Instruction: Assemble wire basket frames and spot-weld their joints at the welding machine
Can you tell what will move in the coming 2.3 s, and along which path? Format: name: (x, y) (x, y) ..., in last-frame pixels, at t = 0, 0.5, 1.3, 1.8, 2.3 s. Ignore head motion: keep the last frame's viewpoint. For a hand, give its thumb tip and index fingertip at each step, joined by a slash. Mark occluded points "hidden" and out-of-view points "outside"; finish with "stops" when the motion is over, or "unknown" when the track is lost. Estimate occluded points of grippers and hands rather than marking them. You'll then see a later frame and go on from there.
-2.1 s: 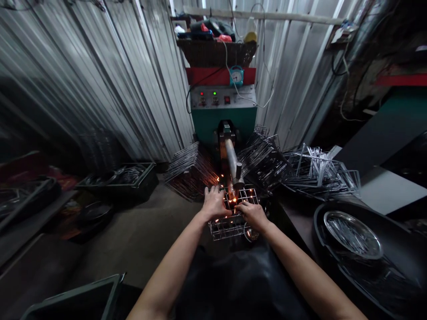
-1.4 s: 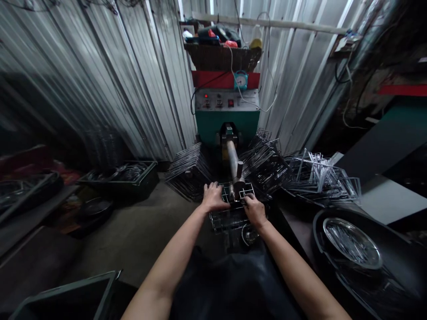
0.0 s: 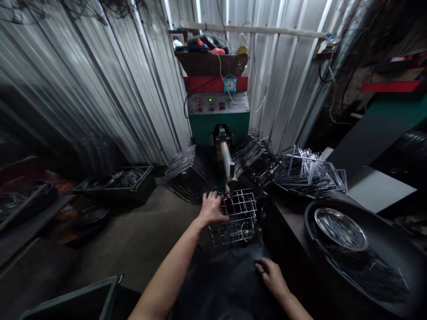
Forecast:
wire basket frame: (234, 218) (232, 214) (232, 215) (222, 226) (184, 207)
small wire grid panel: hidden hidden hidden (207, 252) (121, 308)
left hand: (228, 219)/(224, 198) (218, 184)/(214, 187) (221, 196)/(218, 197) (200, 233)/(197, 239) outside
right hand: (257, 263)/(254, 262) (259, 206)/(257, 203) (238, 183)/(239, 184) (232, 207)/(233, 210) (204, 204)/(207, 206)

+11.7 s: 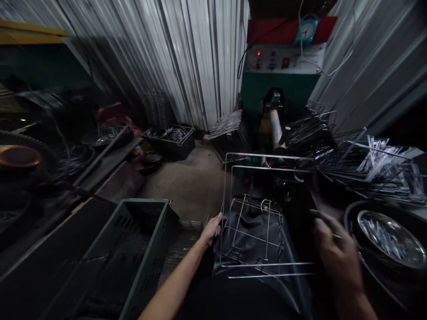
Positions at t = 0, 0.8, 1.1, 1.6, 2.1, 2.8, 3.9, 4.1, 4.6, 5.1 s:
left hand: (222, 213)/(229, 221) (225, 216)/(227, 213) (229, 221)/(229, 213) (230, 222)/(230, 215) (229, 222)/(231, 214) (224, 229)/(228, 220) (222, 227)/(222, 217) (229, 220)/(229, 213) (230, 225)/(233, 222) (226, 223)/(228, 215)
right hand: (308, 224)/(302, 216) (288, 250)/(284, 242) (285, 242)/(282, 236) (283, 241)/(279, 237) (281, 243)/(279, 232) (279, 244)/(277, 234) (286, 239)/(281, 235) (283, 236)/(281, 232) (295, 231)/(296, 221) (281, 229)/(283, 220)

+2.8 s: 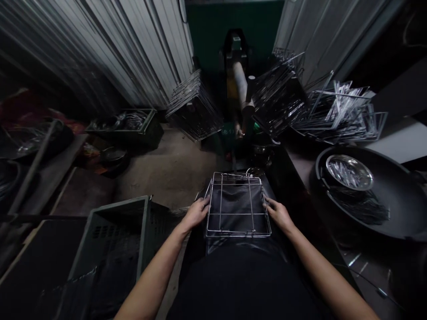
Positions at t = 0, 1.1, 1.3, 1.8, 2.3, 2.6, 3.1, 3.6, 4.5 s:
wire basket frame: (238, 206) (239, 208) (241, 206) (241, 203) (237, 204) (238, 205) (237, 204) (238, 206) (246, 199)
left hand: (209, 206)/(213, 197) (205, 205)/(205, 196) (211, 197)/(211, 190) (212, 202)/(215, 198) (209, 201)/(210, 192) (209, 203)/(210, 193) (208, 226)/(209, 200) (212, 235)/(210, 199) (237, 232)/(255, 230)
right hand: (264, 204)/(261, 195) (269, 198)/(264, 196) (266, 196)/(264, 193) (275, 190)/(276, 179) (263, 191)/(264, 182) (263, 196)/(263, 187) (263, 198)/(262, 189) (264, 198)/(263, 189) (277, 176)/(270, 173)

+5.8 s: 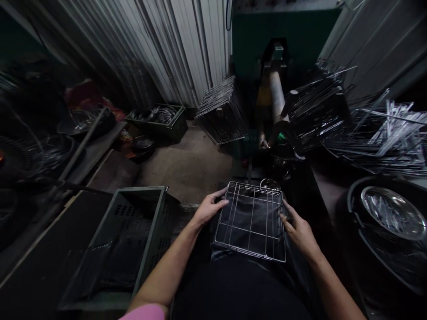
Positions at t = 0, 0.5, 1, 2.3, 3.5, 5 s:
wire basket frame: (251, 220) (251, 223) hidden (226, 193) (241, 170) (247, 156)
left hand: (229, 201)/(229, 188) (222, 196)/(222, 190) unknown
right hand: (282, 215)/(282, 200) (285, 212)/(287, 202) (297, 208)/(296, 203) (264, 205)/(270, 206) (267, 183)/(260, 179) (270, 159)/(266, 158)

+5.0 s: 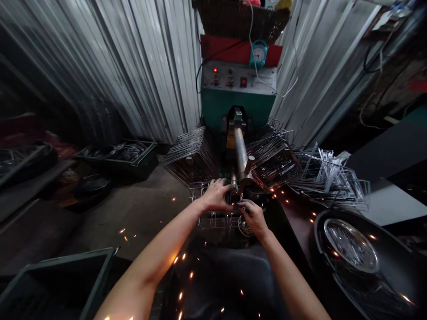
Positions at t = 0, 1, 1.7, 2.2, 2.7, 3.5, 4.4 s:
wire basket frame: (217, 204) (219, 206) (221, 211) (222, 213) (223, 215) (237, 228) (245, 233)
left hand: (232, 211)/(235, 187) (232, 204)/(233, 184) (230, 201)/(231, 180) unknown
right hand: (240, 208)/(236, 207) (245, 209)/(243, 208) (266, 237)/(262, 234) (335, 270)/(337, 271) (340, 289)/(341, 275) (351, 263)/(345, 260) (249, 243)/(243, 236)

